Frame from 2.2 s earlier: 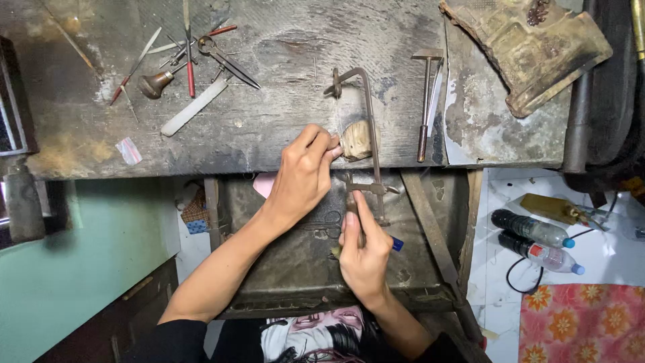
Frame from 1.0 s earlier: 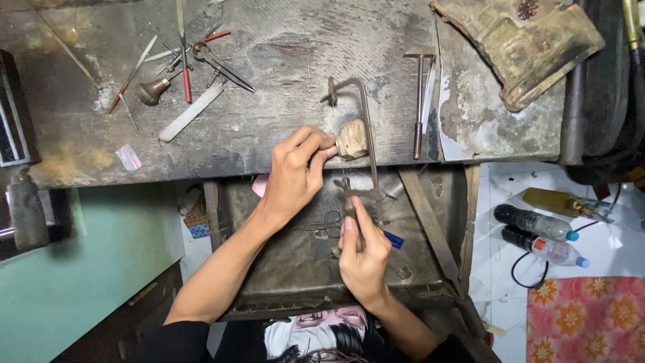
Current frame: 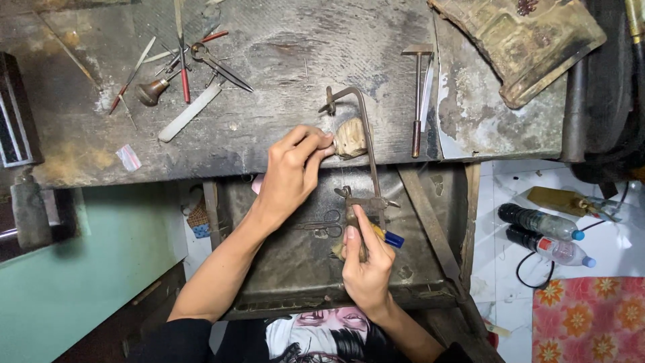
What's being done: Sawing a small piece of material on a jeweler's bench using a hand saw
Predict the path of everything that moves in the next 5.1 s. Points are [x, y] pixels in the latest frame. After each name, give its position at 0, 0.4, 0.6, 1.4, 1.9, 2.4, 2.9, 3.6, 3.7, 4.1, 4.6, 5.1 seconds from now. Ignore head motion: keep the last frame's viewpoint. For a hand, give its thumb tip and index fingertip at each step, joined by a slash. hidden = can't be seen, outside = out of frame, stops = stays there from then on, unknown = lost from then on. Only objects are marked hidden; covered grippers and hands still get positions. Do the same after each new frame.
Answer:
jeweler's frame saw: [373, 171] [368, 174] [368, 153] [399, 168] [379, 164] [360, 158] [356, 154] [358, 151] [358, 151] [356, 151] [345, 158] [344, 147]
small silver ring: [333, 142] [333, 142] [333, 143] [333, 144] [331, 142] [329, 141] [329, 141] [328, 137] [326, 131] stops
left hand: [328, 145]/[330, 145] [325, 143]/[324, 151] [326, 144]/[324, 151] [329, 146]/[330, 145] [326, 143]/[327, 139] [330, 144]/[327, 137] [326, 145]/[322, 147] [329, 139]/[324, 141] [329, 136]/[327, 132] [328, 133]/[324, 137] [322, 133]/[321, 134] [319, 132]/[319, 137]
right hand: [352, 231]/[356, 207] [349, 240]/[355, 214] [348, 216]/[352, 190] [367, 236]/[375, 214] [365, 226]/[369, 206] [355, 215]/[358, 197] [351, 212]/[353, 192] [355, 203]/[351, 184] [355, 205]/[352, 186] [355, 205]/[350, 185] [348, 213]/[349, 199] [345, 202]/[345, 187]

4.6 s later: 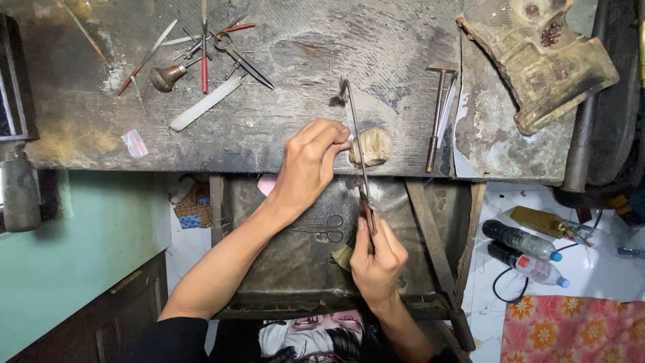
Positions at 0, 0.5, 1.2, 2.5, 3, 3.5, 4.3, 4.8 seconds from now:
jeweler's frame saw: [363, 167] [364, 157] [366, 154] [365, 154] [368, 168] [361, 166] [361, 157] [400, 156]
right hand: [361, 222]/[364, 208] [360, 212]/[361, 197] [362, 214]/[359, 197] [359, 214]/[357, 197] [358, 226]/[361, 210] [355, 224]/[360, 206] [361, 210]/[358, 191] [376, 222]/[382, 204]

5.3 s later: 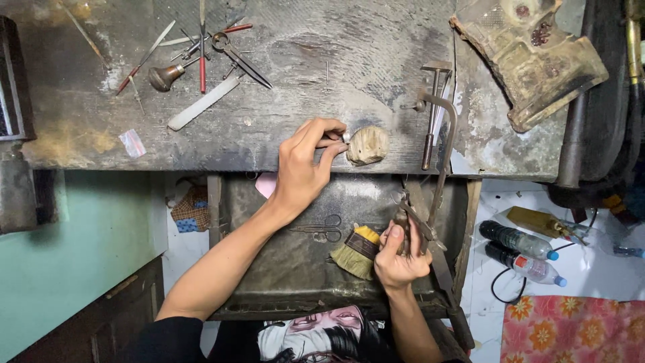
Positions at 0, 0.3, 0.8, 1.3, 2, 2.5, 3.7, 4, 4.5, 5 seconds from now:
jeweler's frame saw: [441, 182] [443, 181] [437, 179] [440, 179] [426, 178] [425, 176] [441, 179] [438, 180] [398, 190] [356, 199]
small silver ring: [347, 137] [346, 136] [347, 136] [334, 142] [330, 137] stops
flat light grey sharpening stick: [204, 103] [204, 103] [204, 103] [204, 103] hidden hidden hidden hidden [218, 94] [315, 207]
left hand: [344, 142]/[343, 129] [344, 141]/[343, 132] [347, 143]/[349, 130] [337, 148]/[338, 137] outside outside unknown
right hand: [399, 226]/[406, 215] [397, 225]/[406, 217] [400, 228]/[406, 215] [402, 230]/[409, 219] [400, 227]/[403, 216] [400, 227]/[408, 215] [401, 231]/[413, 220] [395, 235]/[407, 223] [375, 246]/[388, 232] [351, 255]/[357, 240]

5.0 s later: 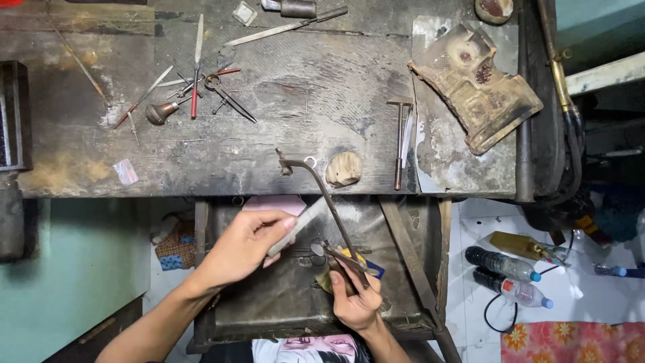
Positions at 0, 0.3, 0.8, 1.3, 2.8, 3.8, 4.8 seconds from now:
jeweler's frame saw: [337, 220] [328, 222] [326, 225] [391, 209] [344, 183] [337, 190] [335, 186]
small silver ring: [309, 161] [309, 161] [309, 161] [309, 161] [325, 163] stops
flat light grey sharpening stick: [297, 226] [296, 232] [274, 207] [169, 127] stops
left hand: [293, 224]/[301, 233] [296, 229]/[302, 241] [272, 202]/[282, 217] [241, 153]/[238, 138] [322, 165]/[322, 161] [316, 161]/[319, 163] [315, 160]/[315, 165]
right hand: [334, 274]/[339, 260] [331, 276]/[337, 261] [330, 278]/[335, 263] [364, 269]/[372, 256] [344, 238]/[347, 226] [343, 243]/[348, 230] [343, 238]/[346, 220]

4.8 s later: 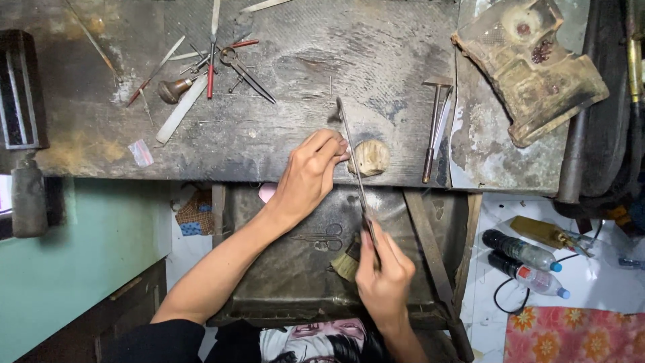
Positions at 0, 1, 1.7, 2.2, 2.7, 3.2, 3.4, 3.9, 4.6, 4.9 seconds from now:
jeweler's frame saw: [359, 178] [360, 181] [356, 162] [361, 166] [358, 167] [359, 168] [357, 171] [375, 187] [372, 181] [360, 176]
right hand: [363, 233]/[368, 215] [363, 235]/[367, 218] [361, 222]/[367, 204] [361, 225]/[370, 206] [360, 227]/[368, 207] [360, 228]/[367, 210] [359, 230]/[361, 216] [368, 243]/[377, 228] [366, 237]/[372, 225] [362, 228]/[365, 215]

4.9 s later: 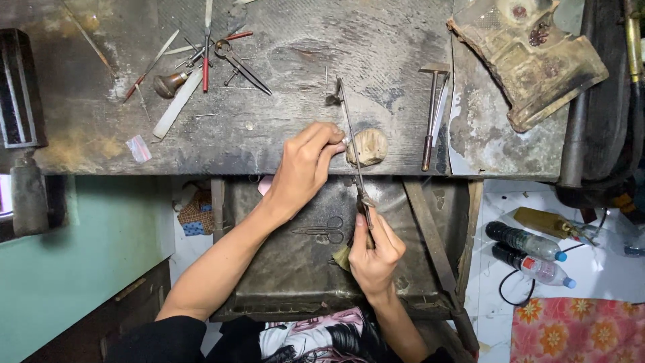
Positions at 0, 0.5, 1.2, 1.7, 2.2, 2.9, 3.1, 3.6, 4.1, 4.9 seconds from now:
jeweler's frame saw: [358, 165] [356, 165] [354, 160] [353, 156] [356, 172] [359, 173] [356, 165] [406, 167] [359, 154] [353, 157]
left hand: [341, 143]/[340, 144] [341, 144]/[338, 149] [335, 141]/[337, 143] [338, 142]/[337, 146] [333, 141]/[336, 146] [336, 140]/[338, 145] [336, 142]/[337, 146] [342, 144]/[349, 132] [346, 144]/[342, 145] [336, 142]/[338, 145]
right hand: [361, 218]/[364, 204] [361, 216]/[361, 203] [358, 217]/[364, 199] [360, 216]/[363, 197] [360, 227]/[365, 209] [363, 228]/[366, 210] [361, 225]/[366, 206] [391, 230]/[398, 213] [371, 213]/[367, 195] [361, 213]/[366, 194]

